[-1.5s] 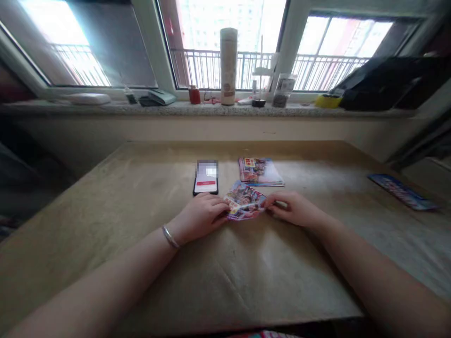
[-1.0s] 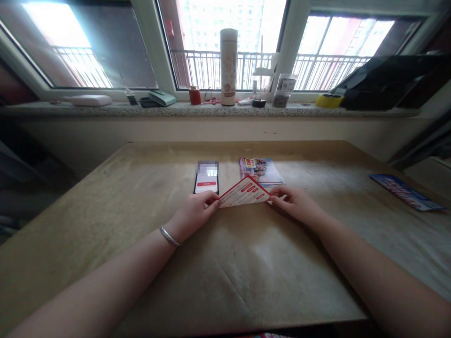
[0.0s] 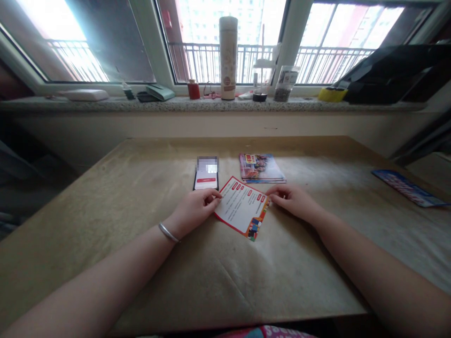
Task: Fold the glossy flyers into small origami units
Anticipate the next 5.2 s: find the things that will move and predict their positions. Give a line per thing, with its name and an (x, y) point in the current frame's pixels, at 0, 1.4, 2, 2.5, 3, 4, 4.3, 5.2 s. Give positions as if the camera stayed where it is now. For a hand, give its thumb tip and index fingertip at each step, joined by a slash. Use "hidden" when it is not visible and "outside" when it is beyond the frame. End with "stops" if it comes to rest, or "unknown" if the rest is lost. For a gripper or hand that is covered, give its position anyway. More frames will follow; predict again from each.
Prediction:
square glossy flyer: (243, 207) (242, 206) (246, 210) (255, 224) (257, 232) (256, 234) stops
left hand: (220, 200)/(221, 201) (233, 214)/(234, 206) (235, 229)/(242, 219) (232, 232)/(244, 214) (234, 238)/(249, 231) (235, 224)/(245, 219) (236, 224)/(245, 220) (241, 222)/(244, 212)
right hand: (270, 197)/(266, 198) (259, 224)/(249, 204) (267, 212)/(265, 217) (267, 208)/(272, 213) (258, 205)/(259, 210) (252, 207)/(251, 209) (250, 212)/(251, 208) (248, 210)/(250, 209)

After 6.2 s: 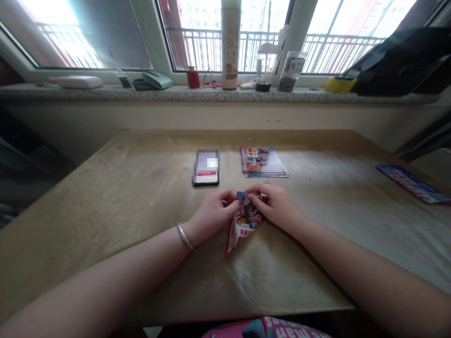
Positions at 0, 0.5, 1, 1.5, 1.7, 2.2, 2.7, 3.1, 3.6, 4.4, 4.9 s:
square glossy flyer: (244, 218) (238, 216) (237, 213) (235, 206) (240, 209) (242, 212) (236, 205) (238, 211) stops
left hand: (242, 202)/(237, 208) (241, 195)/(237, 198) (239, 192)/(235, 196) (234, 194)/(234, 187) (230, 194)/(230, 186) (228, 198)/(229, 192) (231, 196)/(235, 183) (241, 200)/(242, 187) (239, 194)/(239, 192) (239, 195)/(241, 191) (240, 196)/(238, 195)
right hand: (250, 196)/(246, 196) (250, 196)/(247, 198) (250, 197)/(248, 197) (258, 200)/(253, 194) (265, 206)/(255, 212) (266, 209)/(256, 213) (257, 196)/(254, 197) (251, 194)/(250, 198) (250, 196)/(250, 194) stops

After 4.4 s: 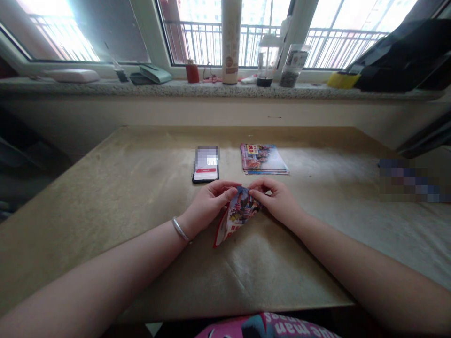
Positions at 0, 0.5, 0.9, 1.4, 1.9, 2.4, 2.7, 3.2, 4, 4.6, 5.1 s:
square glossy flyer: (237, 210) (237, 210) (238, 206) (243, 203) (244, 203) (244, 202) (243, 201) (244, 202) (248, 191) stops
left hand: (239, 191)/(241, 187) (240, 192)/(238, 191) (239, 190)/(239, 190) (243, 192)/(240, 190) (243, 191)/(241, 191) (244, 192)/(240, 191) (243, 192)/(240, 192) (245, 193)/(240, 193) (236, 193)/(239, 181) (242, 203)/(247, 188) (241, 206)/(247, 197)
right hand: (249, 192)/(248, 192) (249, 192)/(248, 192) (251, 192)/(249, 193) (249, 194)/(248, 195) (249, 195)/(247, 195) (249, 195)/(246, 195) (249, 196)/(246, 196) (249, 195)/(247, 196) (246, 175)/(252, 179) (245, 176)/(246, 179) (246, 176)/(246, 179)

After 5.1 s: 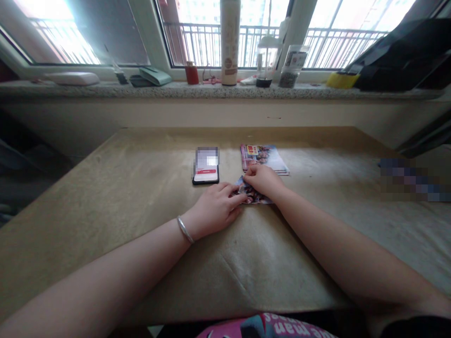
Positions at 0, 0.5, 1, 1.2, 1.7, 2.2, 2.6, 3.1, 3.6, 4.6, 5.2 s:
left hand: (241, 208)/(248, 199) (242, 214)/(251, 201) (239, 214)/(250, 205) (240, 213)/(251, 204) (240, 215)/(252, 204) (239, 216)/(251, 205) (240, 217)/(252, 206) (240, 217)/(251, 206) (238, 217)/(250, 206) (241, 216)/(252, 204) (243, 215)/(253, 205)
right hand: (246, 177)/(246, 180) (246, 178)/(246, 180) (246, 177)/(246, 180) (247, 180)/(245, 174) (259, 205)/(250, 207) (259, 206)/(249, 209) (263, 208)/(254, 211) (270, 208)/(261, 211) (280, 208)/(271, 210) (259, 212)/(251, 211) (262, 203)/(255, 205)

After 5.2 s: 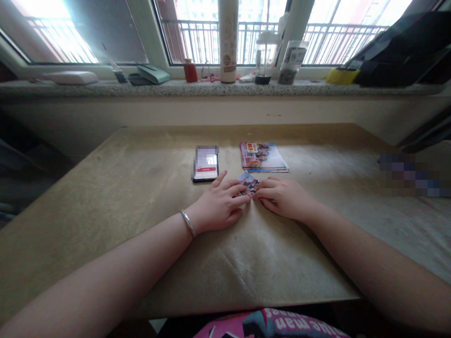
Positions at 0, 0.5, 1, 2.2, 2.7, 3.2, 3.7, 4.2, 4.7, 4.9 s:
left hand: (243, 210)/(252, 200) (238, 208)/(249, 201) (232, 208)/(241, 202) (219, 207)/(225, 206) (214, 205)/(218, 208) (206, 202)/(208, 206) (231, 199)/(235, 191) (228, 200)/(229, 199) (230, 200)/(236, 184) (229, 199)/(237, 180)
right hand: (261, 198)/(254, 200) (263, 199)/(256, 201) (264, 199)/(257, 202) (266, 199)/(258, 202) (265, 199)/(257, 202) (263, 200)/(256, 203) (259, 199)/(253, 195) (264, 197)/(261, 188) (268, 195)/(262, 180) (268, 193)/(262, 172)

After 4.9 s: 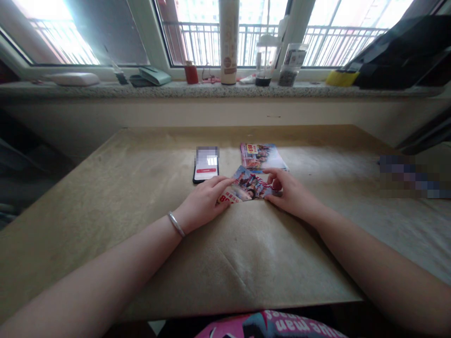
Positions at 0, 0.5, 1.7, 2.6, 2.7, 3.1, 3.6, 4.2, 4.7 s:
square glossy flyer: (248, 186) (247, 185) (249, 193) (248, 199) (248, 203) (249, 204) (246, 203) (249, 209) (245, 211)
left hand: (230, 200)/(237, 181) (228, 197)/(231, 169) (230, 208)/(240, 199) (236, 218)/(247, 211) (234, 213)/(244, 206) (232, 207)/(238, 197) (235, 204)/(239, 192) (237, 202)/(237, 186) (240, 192)/(240, 197)
right hand: (268, 195)/(262, 173) (272, 189)/(260, 178) (275, 196)/(264, 199) (270, 199)/(267, 204) (270, 199)/(269, 206) (267, 193)/(270, 200) (252, 185)/(253, 189) (252, 186)/(253, 187) (248, 188)/(249, 187)

